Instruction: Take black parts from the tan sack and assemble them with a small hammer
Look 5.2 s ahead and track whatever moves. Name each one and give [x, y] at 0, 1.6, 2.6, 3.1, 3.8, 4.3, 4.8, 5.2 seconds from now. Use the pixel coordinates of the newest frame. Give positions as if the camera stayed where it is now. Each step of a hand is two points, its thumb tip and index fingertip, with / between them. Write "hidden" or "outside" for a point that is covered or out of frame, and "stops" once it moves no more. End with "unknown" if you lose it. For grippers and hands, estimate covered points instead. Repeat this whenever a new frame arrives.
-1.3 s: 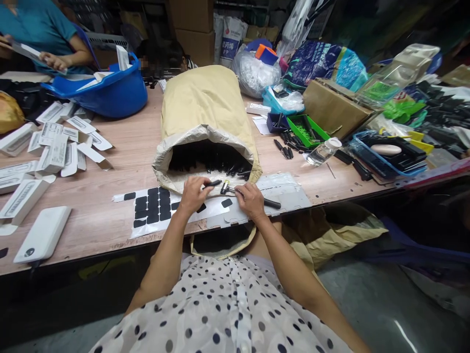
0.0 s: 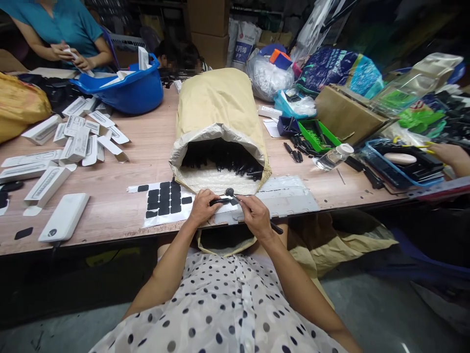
small hammer with black handle: [253, 210] [257, 197] [256, 198] [257, 197] [249, 209] [258, 199] stops
slim black plastic part: hidden hidden [216, 176] [217, 200] [219, 200] [221, 201] [219, 203] [228, 225]
left hand: [220, 203]/[222, 201] [223, 243]/[224, 243] [216, 180]/[215, 179] [218, 203]/[218, 200] [218, 202]/[220, 200] [218, 204]/[219, 200] [218, 206]/[219, 201] [229, 228]/[229, 226]
right hand: [241, 202]/[232, 198] [242, 191]/[239, 189] [241, 191]/[238, 189] [242, 190]/[239, 188] [236, 201]/[227, 197] [245, 192]/[239, 188] stops

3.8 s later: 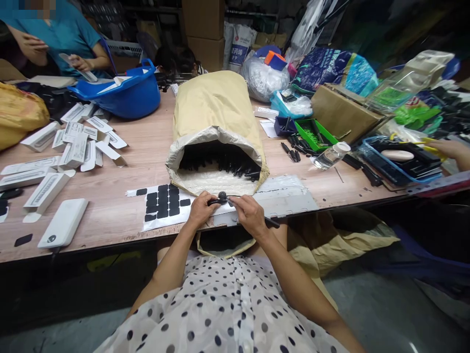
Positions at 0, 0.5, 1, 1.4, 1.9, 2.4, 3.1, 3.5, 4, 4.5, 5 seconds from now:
small hammer with black handle: [248, 210] [257, 199] [256, 197] [256, 196] [256, 196] [255, 197] [255, 196] [254, 200] [246, 216] [254, 211] [260, 197]
slim black plastic part: [218, 201] [220, 202] [218, 204] [228, 227] hidden hidden hidden hidden hidden hidden hidden
left hand: [217, 204]/[219, 201] [217, 206]/[218, 202] [217, 208]/[218, 202] [228, 229]/[229, 228] [232, 246]/[232, 247] [249, 177]/[251, 175] [216, 201]/[217, 199] [220, 205]/[220, 202] [219, 205]/[217, 203] [219, 204]/[219, 202] [218, 208]/[218, 204]
right hand: [234, 202]/[226, 198] [244, 192]/[237, 189] [242, 190]/[239, 188] [241, 190]/[238, 188] [240, 190]/[238, 188] [240, 191]/[238, 188] [240, 190]/[237, 189] [241, 193]/[236, 190] [232, 206]/[223, 200] [240, 201]/[233, 195] [246, 189]/[242, 187]

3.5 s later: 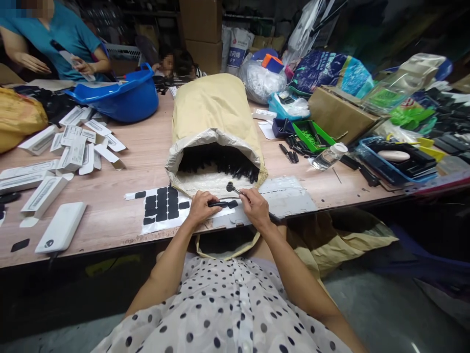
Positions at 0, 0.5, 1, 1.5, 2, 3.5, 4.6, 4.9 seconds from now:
small hammer with black handle: [253, 202] [246, 218] [253, 213] [259, 198] [259, 197] [256, 199] [254, 210] [248, 221]
slim black plastic part: [220, 204] [219, 203] [219, 204] [217, 207] [232, 234] hidden hidden hidden
left hand: [219, 207]/[219, 204] [218, 207]/[217, 205] [218, 207]/[218, 204] [217, 211]/[217, 206] [231, 237]/[231, 234] [221, 166]/[220, 166] [220, 211]/[219, 209] [221, 212]/[220, 207]
right hand: [240, 195]/[235, 192] [232, 208]/[223, 202] [240, 203]/[232, 197] [245, 191]/[242, 189] [244, 191]/[241, 189] [242, 192]/[238, 189] [242, 200]/[236, 195] [234, 212]/[226, 206]

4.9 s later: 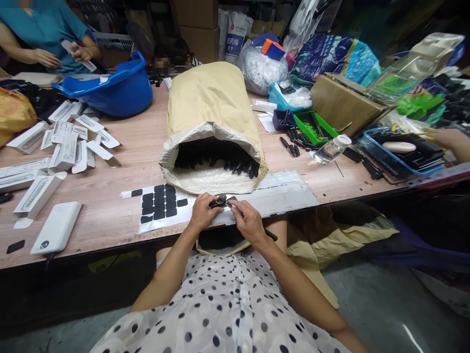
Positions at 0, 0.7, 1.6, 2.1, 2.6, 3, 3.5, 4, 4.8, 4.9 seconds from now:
small hammer with black handle: [248, 217] [253, 218] [259, 195] [258, 194] [257, 194] [256, 195] [255, 195] [258, 194] [246, 216] [249, 214]
slim black plastic part: [219, 203] [220, 204] [233, 226] hidden hidden hidden hidden hidden hidden hidden
left hand: [221, 207]/[220, 202] [221, 207]/[221, 204] [231, 229]/[233, 228] [227, 237]/[226, 243] [226, 244]/[223, 243] [248, 227]/[248, 229] [213, 165]/[210, 162] [216, 207]/[216, 203] stops
right hand: [233, 207]/[225, 201] [238, 206]/[229, 200] [244, 188]/[240, 185] [244, 189]/[239, 184] [243, 188]/[239, 184] [242, 189]/[239, 185] [242, 189]/[238, 186] [242, 186]/[240, 185] [229, 206]/[221, 200] [232, 205]/[224, 197]

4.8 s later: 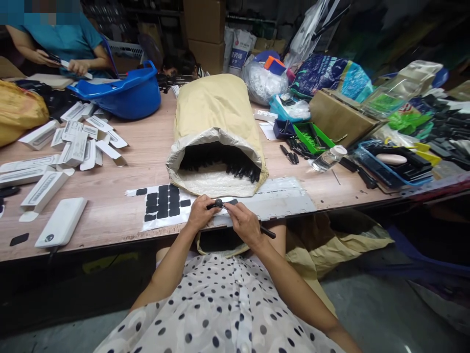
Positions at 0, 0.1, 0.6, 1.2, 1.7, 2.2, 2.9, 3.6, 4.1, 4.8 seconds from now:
small hammer with black handle: [246, 219] [249, 217] [258, 204] [262, 199] [261, 198] [260, 198] [260, 199] [251, 213] [251, 215] [261, 195]
slim black plastic part: [217, 205] [218, 204] [219, 205] [235, 241] hidden hidden hidden hidden hidden hidden
left hand: [218, 207]/[220, 205] [218, 207]/[220, 204] [217, 207]/[219, 205] [233, 241]/[234, 240] [224, 245]/[226, 243] [230, 163]/[227, 166] [223, 200]/[223, 198] [219, 205]/[221, 203] stops
right hand: [230, 209]/[222, 202] [233, 207]/[225, 200] [244, 196]/[238, 190] [247, 192]/[243, 189] [246, 191]/[242, 188] [245, 192]/[242, 189] [245, 192]/[242, 189] [237, 204]/[228, 197] [238, 207]/[228, 199] [244, 189]/[241, 186]

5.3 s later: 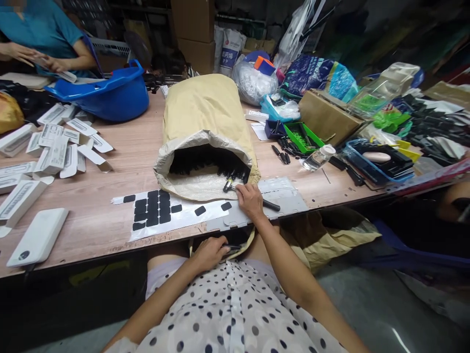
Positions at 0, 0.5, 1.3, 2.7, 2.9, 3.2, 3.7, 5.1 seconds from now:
small hammer with black handle: [252, 196] [252, 196] [251, 198] [246, 217] [246, 217] [246, 217] [250, 220] [256, 200]
left hand: [228, 248]/[229, 249] [228, 248]/[226, 252] [189, 173]/[186, 175] [215, 209]/[215, 205] [215, 209]/[215, 206] [215, 209]/[216, 207] [215, 209]/[216, 207] [216, 245]/[217, 242]
right hand: [238, 190]/[235, 187] [237, 190]/[234, 188] [236, 191]/[233, 188] [232, 207]/[224, 201] [232, 208]/[223, 203] [231, 208]/[222, 200] [235, 209]/[227, 202] [241, 193]/[238, 190]

